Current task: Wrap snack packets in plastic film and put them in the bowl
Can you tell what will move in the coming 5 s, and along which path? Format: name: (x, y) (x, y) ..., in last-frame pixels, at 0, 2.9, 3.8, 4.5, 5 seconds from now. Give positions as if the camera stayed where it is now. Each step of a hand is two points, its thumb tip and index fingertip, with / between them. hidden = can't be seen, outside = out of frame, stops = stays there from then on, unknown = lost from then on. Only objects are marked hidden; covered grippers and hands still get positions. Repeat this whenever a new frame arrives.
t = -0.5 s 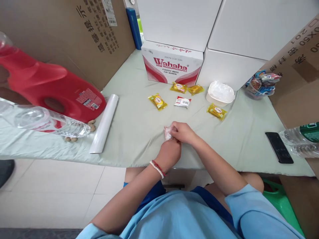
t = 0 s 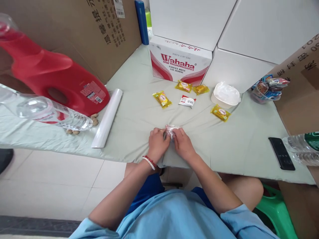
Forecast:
clear plastic film sheet: hidden (228, 91) (194, 122) (175, 118) (181, 117)
crumpled plastic film: hidden hidden (203, 101) (218, 85) (224, 87)
right hand: (174, 136)/(169, 133) (240, 88)/(238, 90) (199, 122)/(200, 125) (212, 91)/(211, 90) (227, 83)/(226, 85)

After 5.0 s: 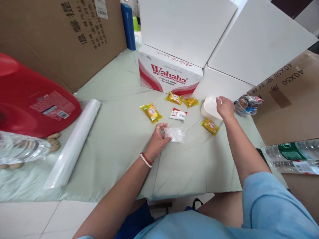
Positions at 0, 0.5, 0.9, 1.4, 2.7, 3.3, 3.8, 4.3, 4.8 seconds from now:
clear plastic film sheet: (175, 134) (176, 136) (175, 135) (180, 128) (174, 131) (183, 127) (187, 140) (181, 141) (180, 146)
left hand: (174, 138)/(167, 126) (167, 133)/(164, 129) (181, 143)/(173, 134) (175, 140)/(174, 139) (170, 128)/(165, 133) (166, 129)/(161, 130) (168, 132)/(162, 132) (164, 126)/(158, 130) (169, 131)/(167, 123)
right hand: (217, 100)/(216, 101) (186, 130)/(186, 131) (182, 136)/(180, 131) (188, 131)/(183, 131) (171, 144)/(169, 142) (196, 133)/(198, 134) (220, 148)/(222, 147) (195, 157)/(194, 154) (186, 142)/(187, 143)

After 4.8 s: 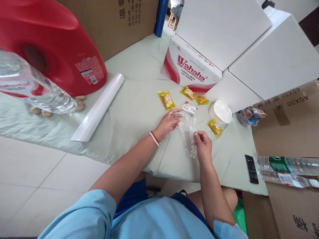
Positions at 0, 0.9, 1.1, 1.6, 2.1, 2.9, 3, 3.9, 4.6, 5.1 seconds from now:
red and white snack packet: (189, 109) (189, 109) (189, 109) (189, 107) (189, 135) (187, 141) (187, 141) (188, 141) (182, 142) (189, 141)
clear plastic film sheet: (188, 135) (192, 142) (196, 141) (184, 141) (182, 148) (183, 146) (186, 146) (190, 139) (183, 141) (198, 142)
left hand: (182, 119)/(180, 112) (176, 130)/(180, 124) (179, 127)/(181, 127) (173, 130)/(179, 128) (173, 130)/(179, 127) (161, 160)/(162, 162) (162, 157)/(164, 158) (183, 142)/(184, 146) (160, 124)/(161, 122) (191, 138)/(189, 143)
right hand: (194, 133)/(194, 134) (220, 134)/(219, 134) (176, 154)/(173, 151) (188, 111)/(190, 104) (189, 142)/(188, 130) (204, 173)/(199, 172) (207, 171)/(201, 170) (186, 126)/(186, 121) (185, 149)/(180, 150) (187, 153)/(181, 151)

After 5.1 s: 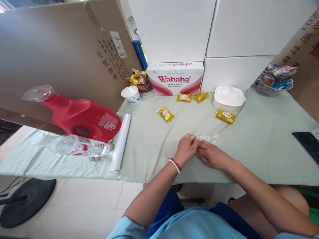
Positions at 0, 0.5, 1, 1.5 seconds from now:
red and white snack packet: (197, 142) (194, 142) (190, 141) (199, 141)
clear plastic film sheet: (206, 140) (201, 142) (190, 141) (199, 141)
left hand: (196, 139)/(197, 145) (196, 146)/(198, 145) (179, 146)/(181, 143) (200, 153)/(208, 145)
right hand: (198, 155)/(191, 155) (211, 141)/(212, 142) (191, 138)/(189, 140) (208, 141)/(206, 145)

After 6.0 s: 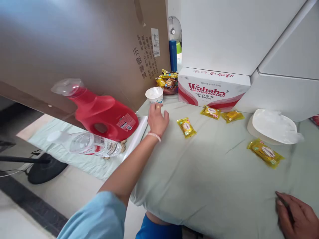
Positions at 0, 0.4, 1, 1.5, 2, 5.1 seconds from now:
white paper bowl with blue pattern: (155, 96) (163, 96) (227, 177) (220, 173) (230, 174) hidden
crumpled plastic film: (155, 93) (163, 93) (227, 175) (215, 176) (313, 108) (277, 125)
left hand: (164, 113)/(163, 108) (165, 102)/(164, 104) (221, 195)/(230, 195) (208, 178)/(215, 174) (212, 179)/(220, 181) (176, 96)/(174, 87)

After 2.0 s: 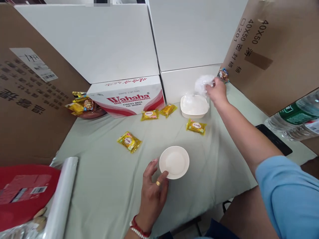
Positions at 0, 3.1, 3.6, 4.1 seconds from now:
white paper bowl with blue pattern: (174, 163) hidden hidden (222, 70)
crumpled plastic film: (203, 85) (195, 104) stops
pink plastic bowl: (92, 113) (92, 114) (92, 125) (117, 148)
bunch of assorted snack packets: (81, 104) (81, 105) (81, 121) (109, 142)
left hand: (163, 178)/(168, 174) (104, 116)/(99, 108) (97, 133)/(94, 132) (107, 166)/(98, 168)

